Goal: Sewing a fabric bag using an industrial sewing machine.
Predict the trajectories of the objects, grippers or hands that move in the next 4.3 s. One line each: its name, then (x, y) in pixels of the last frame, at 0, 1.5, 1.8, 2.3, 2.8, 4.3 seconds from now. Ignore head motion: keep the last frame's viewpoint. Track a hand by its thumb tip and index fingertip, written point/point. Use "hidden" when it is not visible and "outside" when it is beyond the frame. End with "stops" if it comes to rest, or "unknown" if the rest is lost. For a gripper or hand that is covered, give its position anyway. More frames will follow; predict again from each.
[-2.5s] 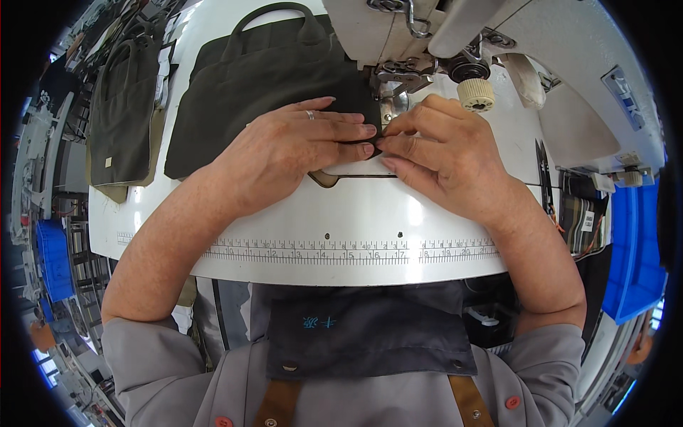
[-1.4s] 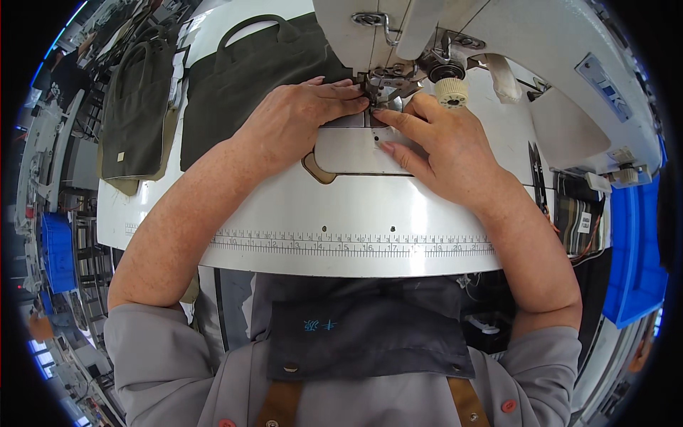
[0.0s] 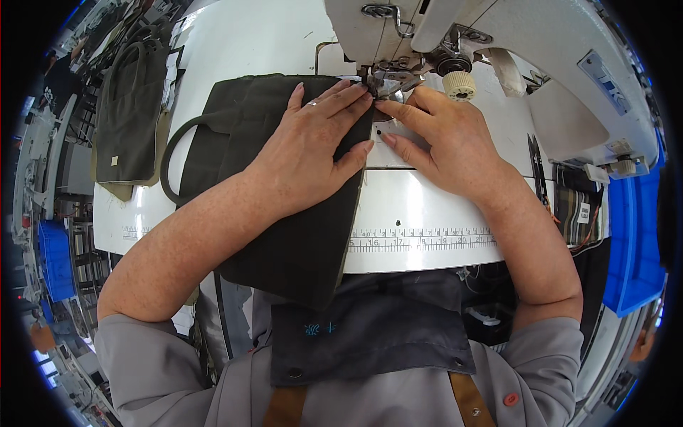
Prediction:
dark green fabric tote bag: (280, 176) (294, 169) (293, 175) (290, 185) (291, 188) (288, 169)
left hand: (360, 146)/(368, 97) (348, 288)/(363, 193) (340, 266)/(347, 225) (343, 279)/(362, 241) (336, 257)/(357, 235) (348, 229)/(372, 184)
right hand: (389, 138)/(387, 110) (411, 163)/(416, 145) (377, 296)/(382, 279) (349, 276)/(344, 282) (355, 287)/(355, 280) (387, 268)/(383, 262)

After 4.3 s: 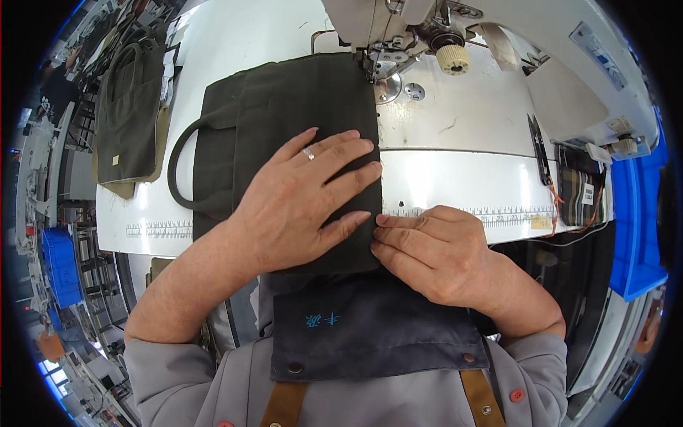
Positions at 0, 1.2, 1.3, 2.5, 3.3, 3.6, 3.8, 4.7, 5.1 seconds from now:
dark green fabric tote bag: (290, 155) (292, 67) (291, 66) (274, 70) (272, 66) (276, 63) (254, 72) (262, 151) (266, 152)
left hand: (353, 214)/(375, 167) (348, 82)/(347, 63) (349, 98)/(353, 78) (349, 106)/(364, 88) (354, 96)/(363, 80) (352, 97)/(363, 80) (330, 95)/(348, 78) (349, 137)/(365, 95) (353, 135)/(367, 89)
right hand: (394, 251)/(389, 245) (389, 128)/(384, 112) (390, 128)/(386, 110) (390, 124)/(385, 96) (388, 123)/(386, 96) (392, 122)/(390, 98) (380, 118)/(384, 99) (387, 119)/(384, 95) (396, 110)/(395, 96)

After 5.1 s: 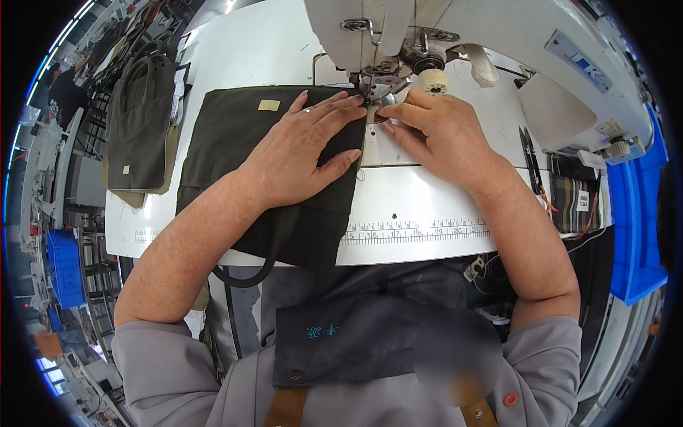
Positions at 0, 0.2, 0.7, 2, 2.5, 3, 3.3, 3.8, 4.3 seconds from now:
dark green fabric tote bag: (269, 169) (272, 170) (281, 175) (283, 163) (291, 140) (288, 127) (291, 120) (280, 103) (276, 88)
left hand: (349, 152)/(362, 109) (354, 161)/(364, 114) (351, 204)/(322, 181) (355, 162)/(364, 115) (367, 196)/(361, 132) (365, 160)/(359, 108) (357, 175)/(357, 116) (356, 155)/(354, 103) (356, 134)/(344, 76)
right hand: (389, 128)/(388, 115) (389, 127)/(388, 116) (381, 157)/(373, 142) (390, 160)/(390, 151) (393, 137)/(391, 124) (388, 136)/(382, 115) (391, 144)/(385, 127) (388, 149)/(384, 128) (392, 144)/(384, 126)

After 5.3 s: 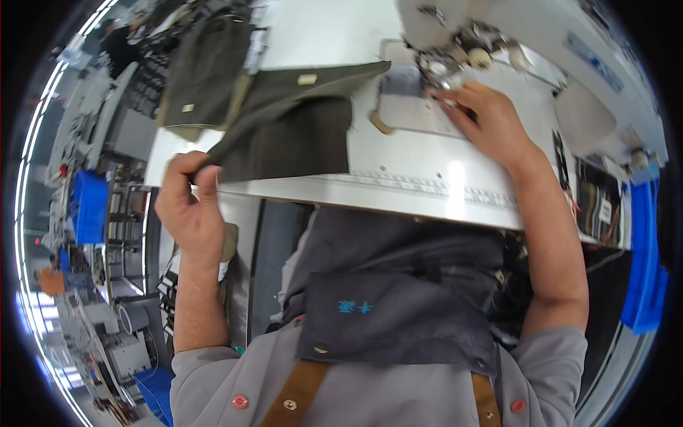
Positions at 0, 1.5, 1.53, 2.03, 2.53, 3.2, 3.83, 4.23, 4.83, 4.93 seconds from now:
dark green fabric tote bag: (288, 123) (124, 267) (123, 267) (140, 290) (159, 292) (168, 285) (163, 283) (153, 260) (153, 260) hidden
left hand: (210, 169)/(205, 164) (109, 251)/(113, 257) (109, 249)/(113, 256) (174, 249)/(168, 247) (198, 289)/(189, 297) (205, 291)/(194, 294) (209, 287)/(200, 296) (198, 270)/(189, 273) (264, 54)/(244, 33) (268, 60)/(248, 38)
right hand: (448, 106)/(438, 94) (475, 94)/(464, 84) (475, 94)/(465, 85) (484, 95)/(474, 85) (488, 94)/(479, 84) (485, 97)/(474, 88) (482, 98)/(470, 88) (476, 107)/(465, 95) (467, 115)/(455, 101) (467, 117)/(455, 105)

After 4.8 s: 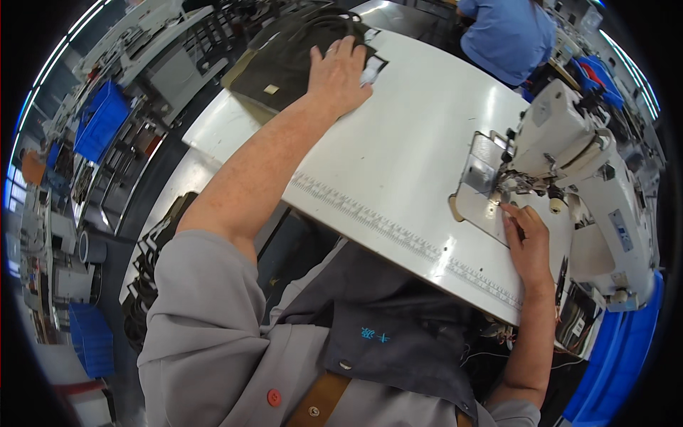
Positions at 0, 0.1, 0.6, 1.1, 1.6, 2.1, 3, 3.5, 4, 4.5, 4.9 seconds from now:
dark green fabric tote bag: (293, 66) (293, 66) (303, 68) (267, 63) (296, 65) (280, 57) (366, 163) (415, 211) (418, 214) stops
left hand: (364, 78)/(357, 48) (360, 84)/(353, 52) (334, 76)/(335, 56) (295, 49)/(292, 56) (336, 76)/(331, 68) (303, 48)/(302, 49) (430, 205)/(438, 188) (457, 210)/(462, 196) (451, 214)/(453, 203) (453, 216)/(453, 209) (454, 214)/(453, 210)
right hand: (507, 220)/(504, 206) (507, 222)/(503, 209) (492, 223)/(492, 210) (496, 225)/(494, 213) (371, 179)/(363, 150) (302, 134)/(322, 98) (380, 249)/(390, 222) (464, 243)/(470, 222) (480, 230)/(479, 217) (481, 230)/(477, 222) (482, 231)/(478, 224)

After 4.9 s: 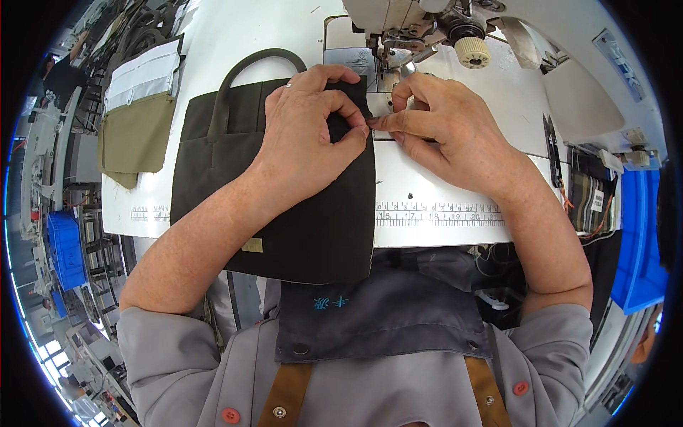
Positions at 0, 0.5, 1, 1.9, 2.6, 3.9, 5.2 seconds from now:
dark green fabric tote bag: (275, 181) (275, 181) (276, 178) (292, 125) (293, 117) (298, 110) (300, 115)
left hand: (355, 131)/(350, 128) (355, 129)/(350, 121) (347, 166)/(359, 124) (370, 106)/(377, 67) (370, 101)/(373, 65) (360, 151)/(371, 79) (365, 188)/(391, 85)
right hand: (405, 134)/(392, 127) (398, 139)/(389, 126) (398, 140)/(392, 133) (401, 110)/(399, 84) (449, 48)/(435, 63) (417, 94)/(411, 89) (398, 134)/(405, 123)

